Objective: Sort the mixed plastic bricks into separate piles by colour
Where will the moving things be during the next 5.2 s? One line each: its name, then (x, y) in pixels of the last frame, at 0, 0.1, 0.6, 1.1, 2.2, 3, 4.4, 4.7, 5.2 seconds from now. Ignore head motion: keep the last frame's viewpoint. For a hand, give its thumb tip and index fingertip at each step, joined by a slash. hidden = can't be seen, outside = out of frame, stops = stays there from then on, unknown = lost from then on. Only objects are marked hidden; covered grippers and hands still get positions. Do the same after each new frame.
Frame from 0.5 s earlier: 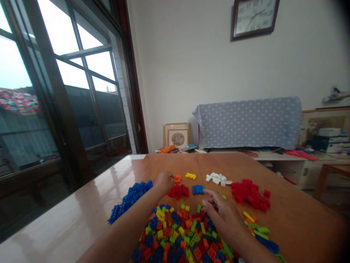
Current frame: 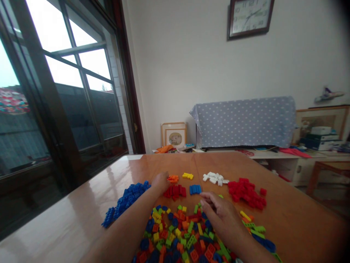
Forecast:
yellow plastic brick: hidden hidden hidden hidden (199, 205) (203, 202) (188, 212) (188, 217) (190, 213)
right hand: (203, 201)/(199, 197) (203, 201)/(199, 198) (203, 202)/(199, 199) (200, 206)/(197, 206) (202, 203)/(201, 205) (206, 201)/(205, 202) (192, 213)/(191, 218) (189, 220)/(189, 225) (191, 216)/(192, 221)

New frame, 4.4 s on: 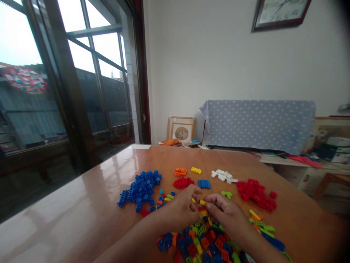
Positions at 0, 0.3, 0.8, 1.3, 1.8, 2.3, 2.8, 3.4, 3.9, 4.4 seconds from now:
yellow plastic brick: (203, 202) (203, 207) (205, 204) (203, 205) (206, 207) (205, 206) (205, 205) (207, 199) (222, 184) (211, 178)
left hand: (202, 218)/(204, 198) (204, 214)/(203, 204) (206, 210)/(201, 204) (203, 207)/(199, 200) (206, 209)/(201, 203) (205, 199)/(199, 205) (204, 201)/(197, 208) (178, 178)/(173, 187) (165, 171)/(163, 181) (162, 169)/(161, 178)
right hand: (207, 204)/(205, 208) (204, 210)/(203, 214) (207, 207)/(206, 211) (208, 212)/(204, 208) (209, 211)/(206, 212) (209, 213)/(204, 208) (208, 211)/(204, 207) (213, 205)/(211, 203) (225, 190)/(224, 186) (214, 181)/(213, 180)

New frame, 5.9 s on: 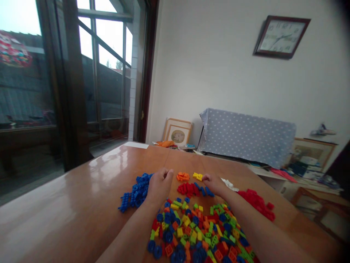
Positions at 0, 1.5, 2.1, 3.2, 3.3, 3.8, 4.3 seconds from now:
small green brick: hidden hidden hidden (196, 197) (199, 195) (222, 194) hidden
left hand: (173, 171)/(171, 181) (173, 171)/(171, 181) (176, 183)/(175, 189) (179, 203)/(182, 203) (178, 201)/(181, 201) (182, 201)/(183, 201) (186, 202)/(187, 201)
right hand: (205, 182)/(203, 181) (201, 188)/(206, 188) (204, 188)/(204, 188) (200, 202)/(198, 202) (202, 200)/(201, 201) (223, 195)/(222, 197) unknown

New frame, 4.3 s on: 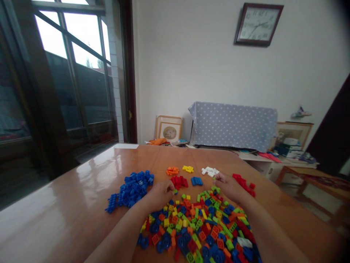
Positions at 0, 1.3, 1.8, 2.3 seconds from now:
small green brick: hidden hidden (195, 198) (206, 194)
left hand: (172, 194)/(173, 194) (178, 198)/(178, 198) (179, 200)/(179, 200) (180, 197)/(180, 197)

